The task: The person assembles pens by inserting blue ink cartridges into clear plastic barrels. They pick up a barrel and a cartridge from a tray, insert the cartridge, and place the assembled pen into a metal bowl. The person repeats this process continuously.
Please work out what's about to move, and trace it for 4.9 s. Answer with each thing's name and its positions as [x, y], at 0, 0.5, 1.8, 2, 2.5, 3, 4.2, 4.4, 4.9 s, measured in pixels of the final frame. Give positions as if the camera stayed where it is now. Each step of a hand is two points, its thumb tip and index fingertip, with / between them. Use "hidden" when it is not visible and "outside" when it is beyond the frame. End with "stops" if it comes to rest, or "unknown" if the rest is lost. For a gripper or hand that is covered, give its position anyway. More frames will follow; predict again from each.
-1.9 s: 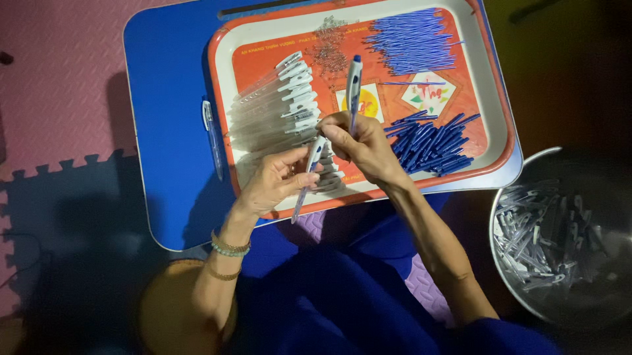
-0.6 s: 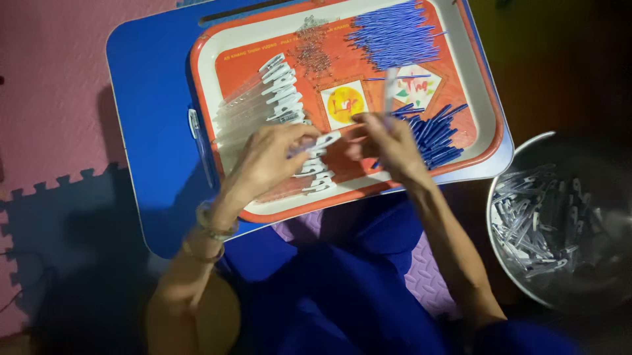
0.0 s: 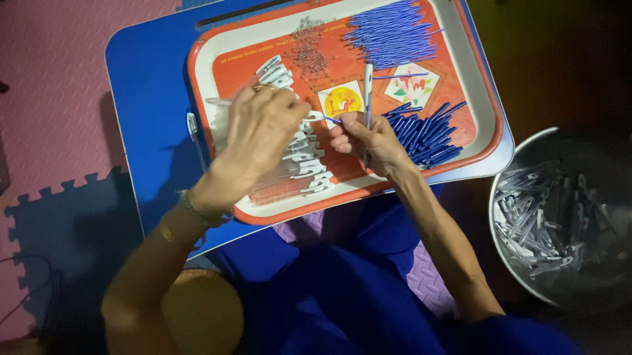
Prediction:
clear pen with white clip and blue button: [367, 110] [407, 92] [408, 79] [397, 73] [400, 91] [333, 74] [345, 57] [392, 52] [386, 116]
clear pen barrel with white clip: [267, 108] [252, 119] [301, 107] [298, 101] [235, 79] [244, 82] hidden hidden hidden
thin blue ink refill: [331, 120] [350, 115] hidden hidden hidden hidden hidden hidden hidden
left hand: [294, 118]/[298, 120] [267, 133]/[285, 118] [326, 103]/[321, 105] [318, 95]/[319, 98] [260, 78]/[258, 52] [265, 73]/[257, 59] [199, 141]/[184, 121] [200, 140]/[188, 122] [213, 152]/[211, 131]
right hand: [344, 117]/[335, 121] [381, 107]/[374, 111] [413, 84]/[415, 87] [400, 72]/[401, 74] [394, 90]/[396, 88] [335, 81]/[333, 71] [335, 72]/[335, 61] [366, 64]/[352, 73] [384, 104]/[349, 127]

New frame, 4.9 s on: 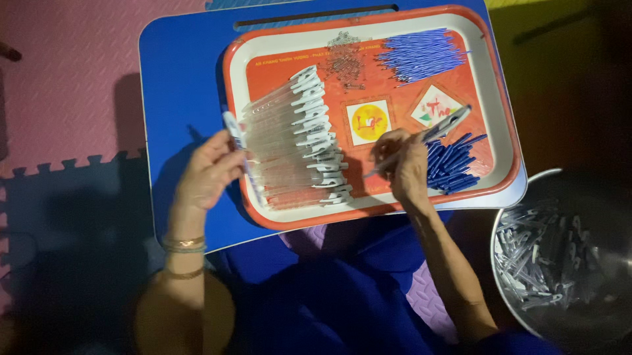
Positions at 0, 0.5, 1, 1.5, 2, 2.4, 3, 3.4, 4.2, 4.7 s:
clear pen with white clip and blue button: [420, 140] [379, 148] [376, 149] [378, 147] [379, 171] [396, 165] [351, 110] [420, 88] [380, 131] [438, 81]
clear pen barrel with white clip: [243, 156] [295, 175] [306, 175] [311, 175] [315, 176] [316, 180] [325, 203] [333, 224] [339, 218] [334, 220]
dark blue pen plunger: [225, 108] [300, 120] [308, 126] [311, 128] [315, 127] [322, 129] [342, 150] [384, 127] hidden hidden
thin blue ink refill: hidden hidden hidden hidden hidden hidden hidden [358, 167] [364, 168] [392, 128]
left hand: [243, 153]/[242, 132] [295, 166]/[306, 146] [309, 173]/[317, 154] [318, 176]/[322, 155] [326, 176]/[325, 158] [324, 179]/[329, 160] [332, 200]/[342, 172] [338, 220]/[353, 172] [343, 213]/[358, 170] [336, 214]/[353, 175]
right hand: [421, 129]/[380, 145] [328, 158]/[334, 152] [325, 156]/[332, 152] [323, 154]/[330, 152] [325, 167]/[329, 160] [365, 147]/[347, 152] [342, 133]/[342, 146] [405, 97]/[393, 107] [367, 148]/[367, 163] [418, 90]/[410, 112]

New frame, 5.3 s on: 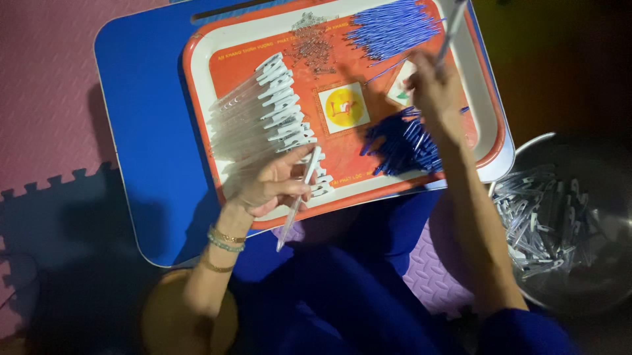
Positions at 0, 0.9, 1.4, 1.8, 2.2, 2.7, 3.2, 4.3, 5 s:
clear pen with white clip and blue button: [446, 41] [347, 109] [334, 68] [324, 65] [338, 71] [311, 86] [302, 74] hidden hidden
clear pen barrel with white clip: [299, 197] [256, 118] [244, 105] hidden hidden hidden hidden hidden hidden
left hand: [308, 191]/[320, 148] [282, 121]/[291, 124] [262, 110]/[264, 96] [261, 116]/[253, 95] [258, 115]/[248, 95] [253, 111]/[245, 95] [258, 109]/[246, 90] [210, 154]/[205, 137] [207, 156]/[206, 140]
right hand: [414, 57]/[410, 59] [324, 120]/[315, 123] [323, 82]/[324, 82] [321, 81]/[331, 74] [331, 84]/[336, 86] [293, 97]/[295, 84] [288, 90]/[290, 84] [482, 216]/[499, 228] [489, 218]/[515, 228]

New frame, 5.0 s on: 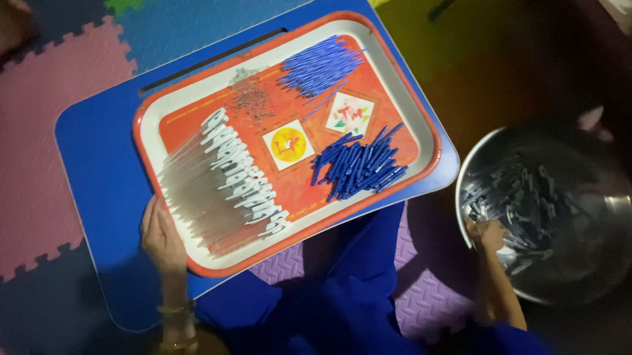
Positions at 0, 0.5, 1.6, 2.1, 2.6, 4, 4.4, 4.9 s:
bunch of clear pens: hidden hidden [501, 226] [510, 210] [342, 162] [105, 233] [84, 248] [93, 246]
left hand: [161, 213]/[161, 198] [159, 215]/[162, 199] [166, 214]/[165, 199] [168, 213]/[168, 198] [172, 230]/[154, 192] [140, 237]/[118, 219] [147, 239]/[126, 215] [136, 230]/[121, 210]
right hand: [469, 217]/[497, 223] [472, 235]/[493, 227] [483, 235]/[494, 245] [495, 215]/[501, 224] [352, 185]/[349, 172] [141, 226]/[153, 201] [129, 234]/[138, 220] [232, 226]/[242, 245]

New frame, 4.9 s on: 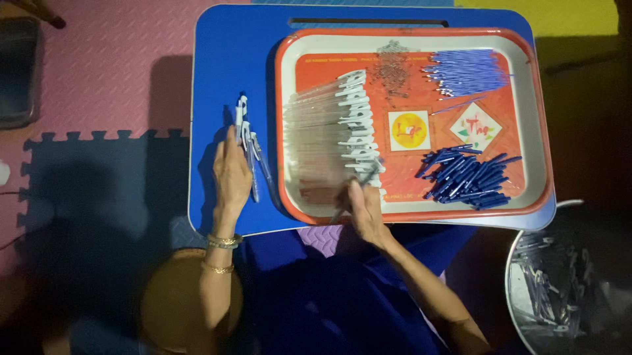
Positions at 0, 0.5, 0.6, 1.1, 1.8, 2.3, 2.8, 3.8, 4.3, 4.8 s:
clear pen with white clip and blue button: [357, 187] [376, 203] [383, 183] [393, 161] [394, 165] [364, 215] [393, 151] [430, 134] [426, 139] [461, 156]
bunch of clear pens: [249, 148] [262, 149] stops
clear pen barrel with white clip: hidden [232, 147] [253, 148] [303, 173] [319, 175] [324, 170] [323, 190] [325, 196] [331, 201] [334, 203]
dark blue pen plunger: hidden [225, 104] [246, 102] [316, 126] [334, 130] [335, 126] [352, 156] [378, 163] [378, 170] [434, 170]
left hand: [239, 149]/[236, 125] [234, 147]/[232, 134] [248, 152]/[254, 139] [298, 163]/[315, 152] [317, 171]/[327, 152] [323, 171]/[328, 153] [326, 184]/[337, 177] [344, 194]/[351, 183] [351, 195]/[362, 178] [354, 197]/[365, 179]
right hand: [346, 184]/[337, 206] [363, 198]/[352, 194] [355, 184]/[359, 176] [353, 156]/[350, 153] [349, 164]/[359, 160] [332, 186]/[335, 181] [362, 154]/[352, 151] [408, 136]/[401, 140] [404, 145]/[396, 147] [442, 162]/[447, 159]

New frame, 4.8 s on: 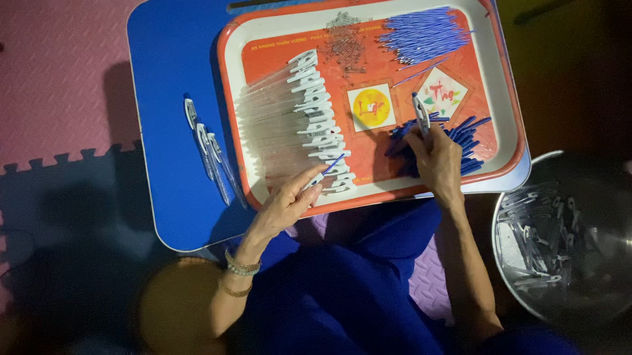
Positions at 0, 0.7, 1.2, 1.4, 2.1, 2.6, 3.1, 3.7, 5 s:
clear pen with white clip and blue button: [425, 126] [363, 149] [445, 91] [477, 72] [432, 100] [356, 144] [381, 129] [361, 57] [392, 150]
clear pen barrel with white clip: [298, 195] [302, 194] [301, 196] [300, 197] [298, 195] [282, 175] [255, 168] [301, 188] hidden
thin blue ink refill: [332, 165] [337, 170] [382, 131] [410, 94] [422, 81] stops
left hand: [317, 186]/[327, 165] [323, 189]/[334, 169] [321, 191]/[332, 175] [320, 192]/[332, 175] [316, 192]/[323, 167] [337, 180]/[332, 175] [294, 173]/[300, 165] [325, 197]/[328, 179] [207, 165]/[197, 145]
right hand: [407, 136]/[412, 131] [347, 165]/[345, 161] [422, 106]/[417, 115] [457, 78]/[447, 91] [406, 116]/[407, 120] [335, 149]/[329, 164] [353, 143]/[348, 148] [351, 73]/[359, 71] [375, 153]/[367, 165]

